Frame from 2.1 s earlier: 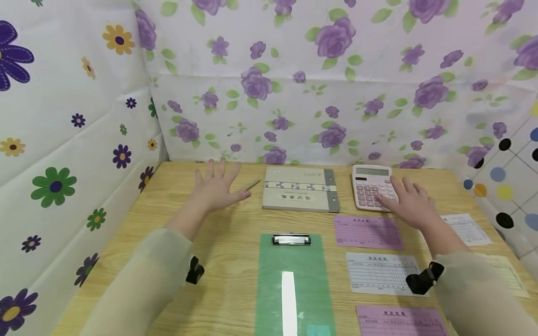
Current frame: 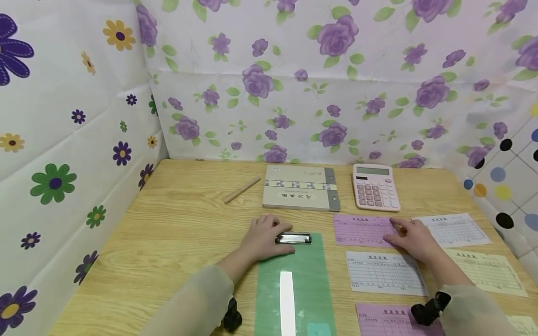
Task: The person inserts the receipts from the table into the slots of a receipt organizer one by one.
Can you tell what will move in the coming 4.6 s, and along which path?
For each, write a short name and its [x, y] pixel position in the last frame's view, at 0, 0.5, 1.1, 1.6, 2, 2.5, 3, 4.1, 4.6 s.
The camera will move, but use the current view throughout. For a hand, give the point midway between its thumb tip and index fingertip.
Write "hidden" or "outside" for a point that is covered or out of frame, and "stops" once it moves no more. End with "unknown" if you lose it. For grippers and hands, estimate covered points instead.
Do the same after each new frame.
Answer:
pink receipt: [367, 231] [367, 229] [367, 229] [365, 228] [357, 226] [355, 223] [356, 220] [335, 259] [315, 270]
right hand: [380, 226] [379, 225] [379, 224] [377, 218] [370, 213] [369, 208] [370, 207] [348, 238] [331, 251]

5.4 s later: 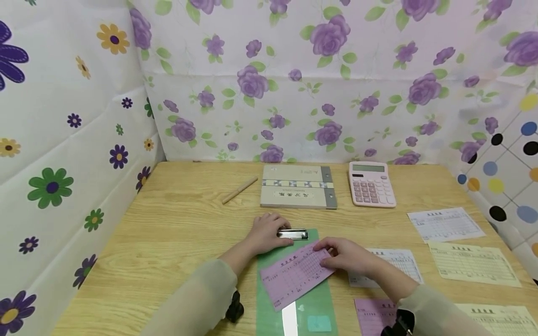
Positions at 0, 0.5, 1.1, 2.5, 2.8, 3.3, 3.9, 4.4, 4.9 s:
pink receipt: [297, 275] [299, 272] [299, 264] [291, 256] [294, 254] [294, 249] stops
left hand: [288, 234] [288, 233] [288, 234] [287, 228] [289, 221] [288, 221] [288, 225] stops
right hand: [312, 253] [309, 251] [309, 250] [306, 247] [306, 245] [305, 242] [305, 240] [336, 238] [391, 258]

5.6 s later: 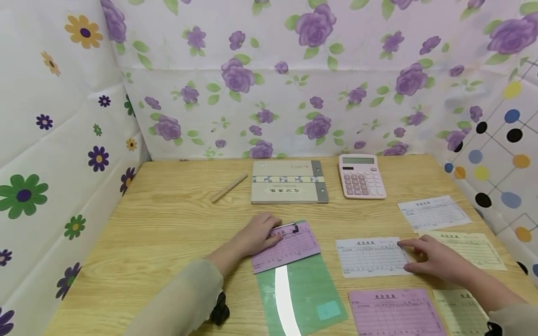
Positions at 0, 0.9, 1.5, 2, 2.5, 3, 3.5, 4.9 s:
white receipt: [374, 257] [373, 257] [365, 254] [360, 247] [333, 240] [297, 263] [289, 264] [286, 256]
right hand: [392, 252] [388, 250] [380, 237] [372, 226] [347, 219] [309, 237] [301, 240] [299, 239]

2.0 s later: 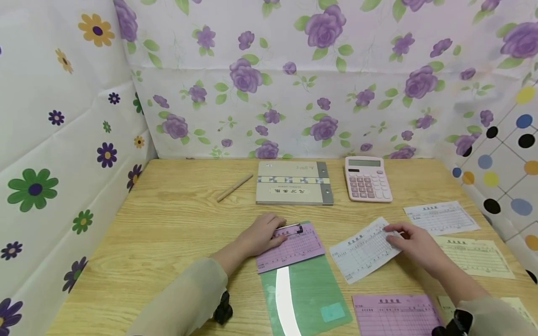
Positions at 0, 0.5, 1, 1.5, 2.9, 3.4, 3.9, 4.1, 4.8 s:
white receipt: [366, 250] [339, 242] [301, 263] [293, 264] [290, 256] [288, 249] [289, 248] stops
right hand: [378, 229] [352, 221] [314, 238] [305, 241] [304, 240] [302, 237] [304, 236] [319, 237] [367, 263]

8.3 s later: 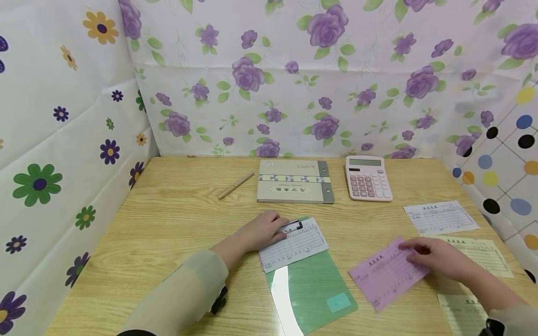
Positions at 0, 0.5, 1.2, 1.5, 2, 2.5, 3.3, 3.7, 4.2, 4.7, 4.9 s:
pink receipt: [389, 274] [380, 249] [340, 241] [317, 252] [296, 260] [295, 260] [294, 255] [290, 250] [290, 246] stops
right hand: [394, 248] [389, 224] [352, 217] [329, 227] [308, 235] [305, 237] [305, 238] [303, 233] stops

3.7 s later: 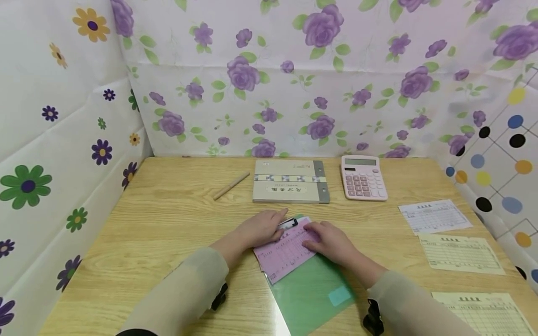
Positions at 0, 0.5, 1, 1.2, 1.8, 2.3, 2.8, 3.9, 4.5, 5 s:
white receipt: [435, 217] [435, 217] [435, 217] [435, 217] [435, 217] [435, 217] [430, 218] [386, 219] [382, 220] [379, 218]
right hand: [299, 233] [299, 229] [299, 229] [299, 229] [359, 213] [413, 210] [438, 212] [397, 217] stops

